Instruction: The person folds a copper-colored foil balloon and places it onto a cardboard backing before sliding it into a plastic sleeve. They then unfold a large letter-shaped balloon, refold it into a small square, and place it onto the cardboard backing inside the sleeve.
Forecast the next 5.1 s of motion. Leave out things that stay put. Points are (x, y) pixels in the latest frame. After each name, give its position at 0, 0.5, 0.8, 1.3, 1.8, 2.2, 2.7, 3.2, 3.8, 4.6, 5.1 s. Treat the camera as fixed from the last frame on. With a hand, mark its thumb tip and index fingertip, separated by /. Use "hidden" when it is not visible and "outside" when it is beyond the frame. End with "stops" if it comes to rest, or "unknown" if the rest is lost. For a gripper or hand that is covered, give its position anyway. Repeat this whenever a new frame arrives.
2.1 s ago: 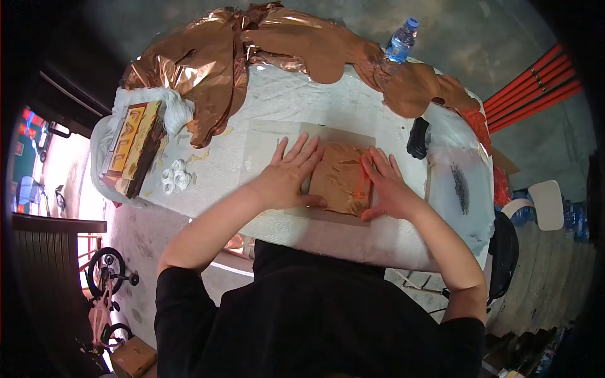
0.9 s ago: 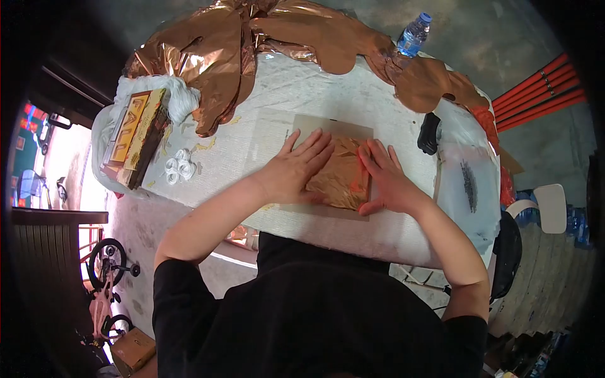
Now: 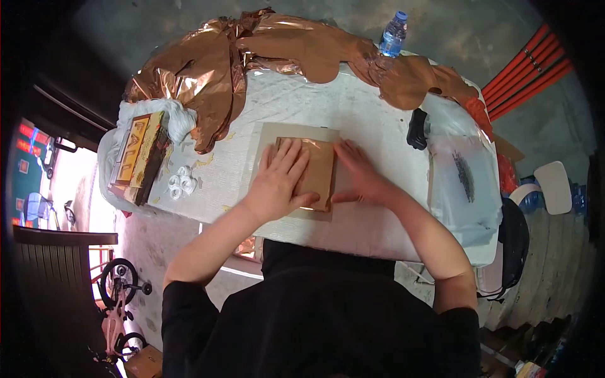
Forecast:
plastic sleeve with folded copper balloon and cardboard backing: (302, 173) (318, 166) (322, 165) (308, 167) (313, 168) (320, 163) (320, 161) (317, 159) (320, 161) (322, 170) (327, 167)
left hand: (315, 206)/(309, 153) (318, 205)/(336, 167) (333, 238)/(348, 215) (337, 241)/(346, 216) (318, 237)/(328, 225) (328, 237)/(336, 215) (327, 239)/(333, 213) (325, 238)/(334, 214) (303, 128)/(294, 125) (306, 129)/(301, 133) (314, 127)/(310, 117)
right hand: (331, 204)/(336, 143) (351, 183)/(355, 151) (361, 191)/(358, 172) (346, 194)/(348, 190) (354, 170)/(354, 154) (351, 196)/(353, 185) (341, 200)/(341, 199) (341, 201)/(342, 199) (341, 208)/(342, 206) (345, 114)/(345, 119) (367, 135)/(374, 127)

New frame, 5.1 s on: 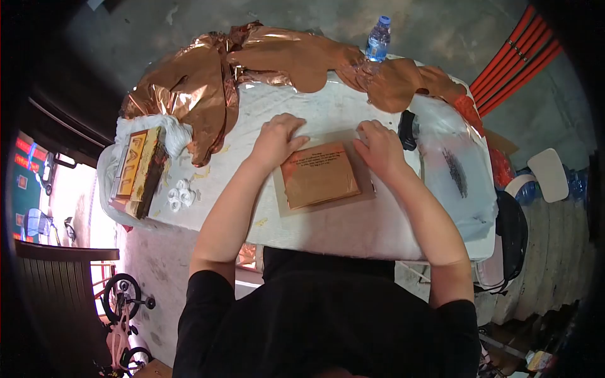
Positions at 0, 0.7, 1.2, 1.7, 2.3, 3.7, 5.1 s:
left hand: (305, 136)/(301, 127) (319, 241)/(328, 224) (318, 240)/(328, 223) (316, 240)/(328, 224) (333, 200)/(340, 180) (332, 190)/(336, 181) (333, 193)/(333, 185)
right hand: (356, 140)/(363, 132) (333, 212)/(336, 211) (336, 209)/(336, 201) (335, 207)/(335, 187) (419, 156)/(419, 153) (388, 201)/(391, 200) (369, 192)/(374, 189)

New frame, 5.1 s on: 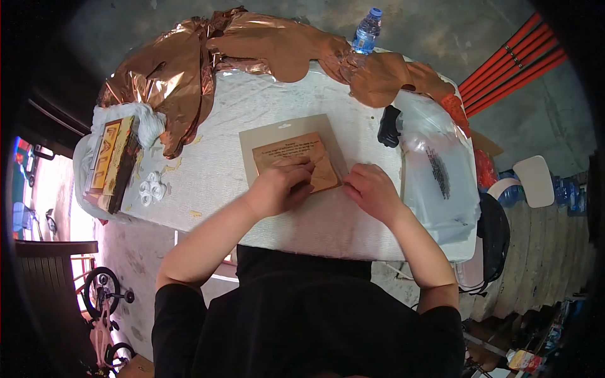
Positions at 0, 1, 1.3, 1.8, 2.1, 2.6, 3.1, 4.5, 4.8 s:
plastic sleeve with folded copper balloon and cardboard backing: (293, 163) (291, 166) (290, 166) (291, 165) (293, 165) (287, 185) (284, 190) (277, 200) (283, 193)
left hand: (308, 189)/(308, 181) (267, 193)/(277, 174) (270, 192)/(277, 176) (270, 197)/(278, 173) (272, 197)/(279, 175) (266, 253)/(266, 233) (255, 231)/(254, 227) (247, 240)/(227, 248) (241, 232)/(232, 241)
right hand: (346, 189)/(351, 186) (302, 214)/(305, 208) (288, 214)/(292, 209) (334, 221)/(336, 218) (451, 221)/(457, 218) (365, 239)/(371, 232) (341, 225)/(339, 214) (336, 204)/(335, 200) (339, 191)/(339, 179)

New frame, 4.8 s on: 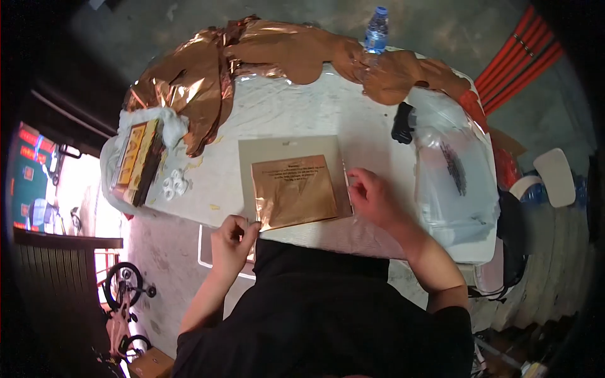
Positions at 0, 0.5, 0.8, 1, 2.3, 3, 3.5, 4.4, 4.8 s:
plastic sleeve with folded copper balloon and cardboard backing: (294, 187) (313, 154) (307, 137) (264, 148) (240, 245) (222, 243) stops
copper foil letter A balloon: (185, 83) (185, 83) (185, 83) (185, 83) (185, 83) (182, 87) (180, 90) (193, 71) (285, 132)
left hand: (255, 225)/(246, 233) (264, 184)/(264, 168) (255, 181)/(258, 169) (235, 193)/(242, 180) (222, 231)/(226, 229) (208, 134)/(204, 131) (190, 125)/(190, 132) (196, 116)/(186, 106) (189, 113)/(183, 102)
right hand: (352, 187)/(351, 175) (356, 178)/(355, 170) (349, 174)/(351, 173) (318, 191)/(317, 180) (310, 191)/(304, 189) (269, 156)/(266, 152) (216, 130)/(214, 118) (231, 59)/(234, 59) (376, 161)/(377, 160)

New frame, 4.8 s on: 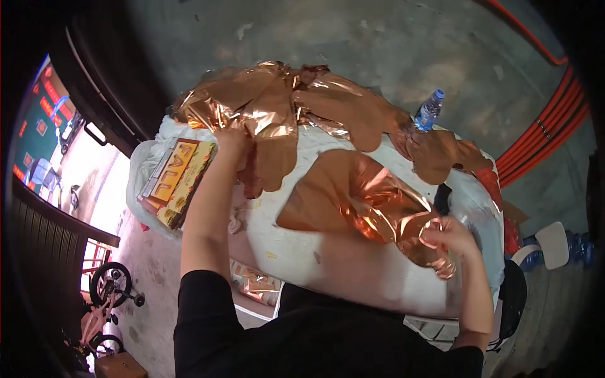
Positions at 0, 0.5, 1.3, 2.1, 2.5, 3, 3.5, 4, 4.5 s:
copper foil letter A balloon: (357, 200) (349, 223) stops
copper foil letter balloon with long stem: (354, 110) (354, 110) (369, 106) (385, 103) (372, 114) (425, 89) (425, 82) (444, 60) (381, 174)
left hand: (245, 146)/(240, 133) (317, 111)/(318, 107) (355, 102)/(357, 99) (334, 94)/(327, 88) (369, 103)/(365, 92) (309, 84)/(306, 74) (363, 140)/(369, 124) (364, 140)/(370, 124) (326, 208)/(339, 190)
right hand: (424, 237)/(424, 236) (374, 229)/(376, 208) (373, 167)/(383, 148) (411, 105)/(400, 113) (396, 106)/(389, 115) (446, 74)/(436, 79) (438, 42)/(435, 55) (497, 10)/(475, 5) (372, 201)/(358, 185)

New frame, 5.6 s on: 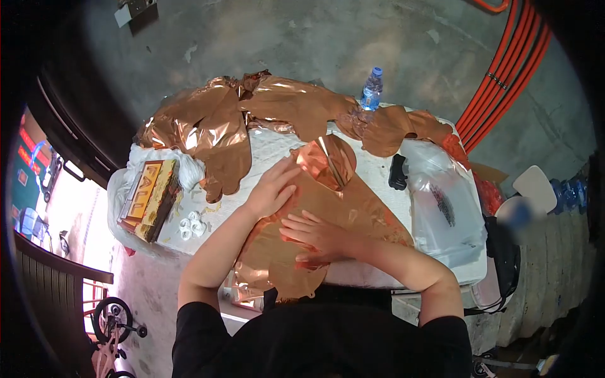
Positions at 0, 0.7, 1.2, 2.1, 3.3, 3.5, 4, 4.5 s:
copper foil letter A balloon: (317, 227) (310, 222) (306, 209) (305, 215) (302, 217) (301, 218) (308, 218) (321, 214)
copper foil letter balloon with long stem: (312, 213) (314, 210) (313, 203) (312, 209) (309, 211) (308, 211) (313, 208) (318, 198)
left hand: (291, 186)/(299, 168) (291, 195)/(290, 171) (293, 183)/(288, 160) unknown
right hand: (298, 264)/(283, 231) (317, 211)/(312, 182) (314, 213)/(308, 183) (303, 229)/(296, 198) unknown

